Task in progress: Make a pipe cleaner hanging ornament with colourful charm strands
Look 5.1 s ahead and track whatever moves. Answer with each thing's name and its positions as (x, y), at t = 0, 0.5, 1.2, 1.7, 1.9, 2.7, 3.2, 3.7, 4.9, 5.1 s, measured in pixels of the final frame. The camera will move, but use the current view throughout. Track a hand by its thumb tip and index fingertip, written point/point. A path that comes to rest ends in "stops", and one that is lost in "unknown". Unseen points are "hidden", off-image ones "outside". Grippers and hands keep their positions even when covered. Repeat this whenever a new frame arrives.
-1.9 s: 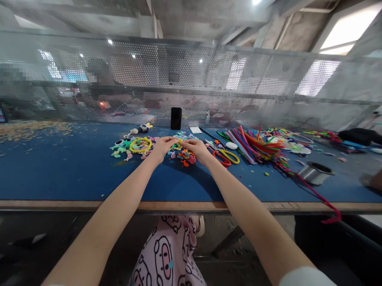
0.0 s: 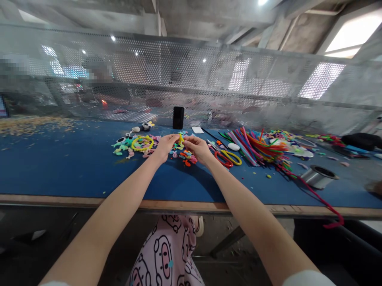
small twisted yellow pipe cleaner piece: (181, 139) (181, 138) (180, 140) (181, 141) (180, 141) (177, 145) (179, 146) (178, 147) (181, 142) (181, 142)
left hand: (180, 136)/(180, 140) (181, 137)/(181, 138) (179, 141)/(179, 142) (180, 142)/(179, 142) (180, 143)/(180, 142) (176, 145)/(174, 146) (180, 144)/(175, 145) (179, 145)/(175, 146) (182, 144)/(180, 143) (183, 145)/(181, 142)
right hand: (183, 143)/(183, 140) (182, 143)/(181, 141) (182, 142)/(181, 143) (185, 143)/(182, 143) (184, 144)/(182, 145) (179, 148)/(177, 148) (180, 149)/(178, 147) (179, 150)/(177, 150) (182, 146)/(180, 146) (183, 144)/(181, 146)

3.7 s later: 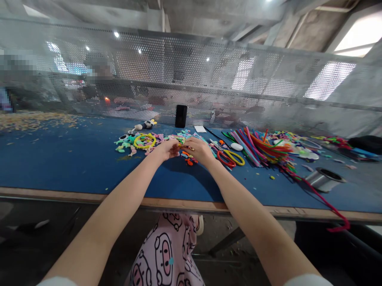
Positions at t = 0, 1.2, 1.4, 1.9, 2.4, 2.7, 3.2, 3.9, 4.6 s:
small twisted yellow pipe cleaner piece: (181, 145) (184, 141) (184, 140) (184, 138) (185, 142) (183, 138) (186, 142) (188, 146) (188, 145)
left hand: (182, 144)/(177, 144) (184, 143)/(183, 142) (185, 144)/(184, 140) (188, 140)/(186, 137) (186, 139)/(184, 140) (184, 139)/(183, 134) (186, 143)/(188, 140) (189, 149)/(185, 146) (189, 146)/(184, 145)
right hand: (182, 149)/(179, 149) (185, 145)/(183, 145) (186, 143)/(184, 144) (187, 139)/(187, 144) (187, 142)/(186, 143) (186, 141)/(184, 143) (187, 142)/(186, 143) (188, 146)/(190, 148) (188, 144)/(189, 147)

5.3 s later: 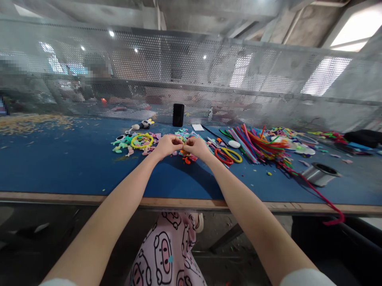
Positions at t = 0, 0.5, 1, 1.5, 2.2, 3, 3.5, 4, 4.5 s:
small twisted yellow pipe cleaner piece: (183, 145) (182, 142) (179, 139) (181, 140) stops
left hand: (184, 147)/(182, 146) (182, 142)/(181, 140) (178, 136)/(178, 136) (183, 140)/(178, 137) (181, 139)/(175, 133) (180, 136)/(173, 132) (183, 141)/(177, 134) (182, 139)/(175, 136) (183, 141)/(175, 137)
right hand: (182, 148)/(185, 150) (182, 143)/(184, 143) (181, 143)/(181, 141) (183, 141)/(183, 141) (184, 141)/(182, 139) (184, 140)/(184, 139) (184, 138)/(186, 141) (183, 140)/(183, 140) (181, 139)/(185, 143)

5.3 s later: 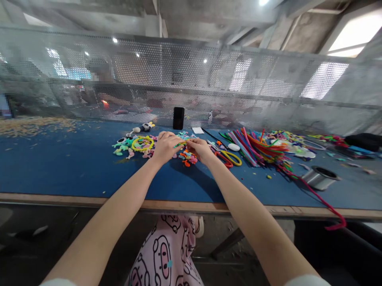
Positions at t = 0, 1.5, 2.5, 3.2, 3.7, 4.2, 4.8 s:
right hand: (184, 142)/(187, 145) (182, 144)/(185, 148) (182, 145)/(180, 141) (182, 145)/(180, 141) (184, 142)/(183, 142) (184, 143)/(184, 144) (183, 143)/(184, 147)

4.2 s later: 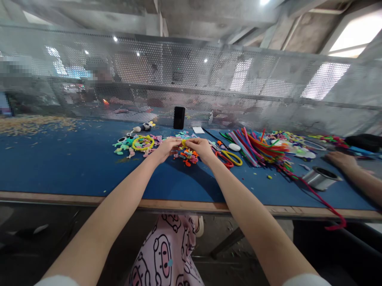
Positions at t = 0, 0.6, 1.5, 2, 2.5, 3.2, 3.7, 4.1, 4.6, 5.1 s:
small twisted yellow pipe cleaner piece: (184, 142) (184, 143) (184, 143) (185, 143) (184, 144) (183, 143) (182, 140) (179, 137) stops
scissors with red and yellow handles: (223, 155) (223, 155) (223, 155) (223, 155) (223, 155) (223, 155) (223, 155) (220, 154) (220, 134) (194, 139)
left hand: (184, 142)/(184, 144) (184, 143)/(184, 143) (185, 147)/(184, 150) (185, 146)/(184, 150) (185, 148)/(184, 150) (183, 146)/(181, 149) (182, 140)/(180, 140) (181, 139)/(180, 138) (178, 132)/(178, 135) (179, 131)/(178, 133)
right hand: (184, 142)/(185, 144) (184, 143)/(185, 146) (184, 142)/(184, 143) (184, 142)/(184, 144) (183, 143)/(183, 144) (183, 145)/(185, 147) (202, 142)/(203, 146) (219, 156)/(223, 154) (214, 139)/(222, 140) (191, 149)/(199, 146)

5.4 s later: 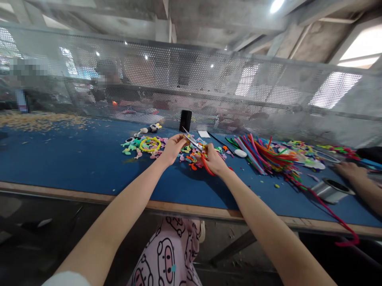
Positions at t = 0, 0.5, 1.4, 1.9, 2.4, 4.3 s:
small twisted yellow pipe cleaner piece: (188, 139) (187, 140) (188, 137) (185, 141) (180, 143) hidden
scissors with red and yellow handles: (200, 147) (200, 149) (208, 146) (223, 150) (222, 155) (224, 156)
left hand: (189, 138)/(191, 138) (189, 141)/(191, 141) (189, 140)/(190, 137) (185, 142)/(185, 139) (180, 145)/(180, 142) (180, 147)/(181, 146)
right hand: (196, 156)/(204, 152) (196, 156)/(205, 153) (202, 148)/(212, 151) (221, 153)/(230, 154) (222, 155)/(228, 153) unknown

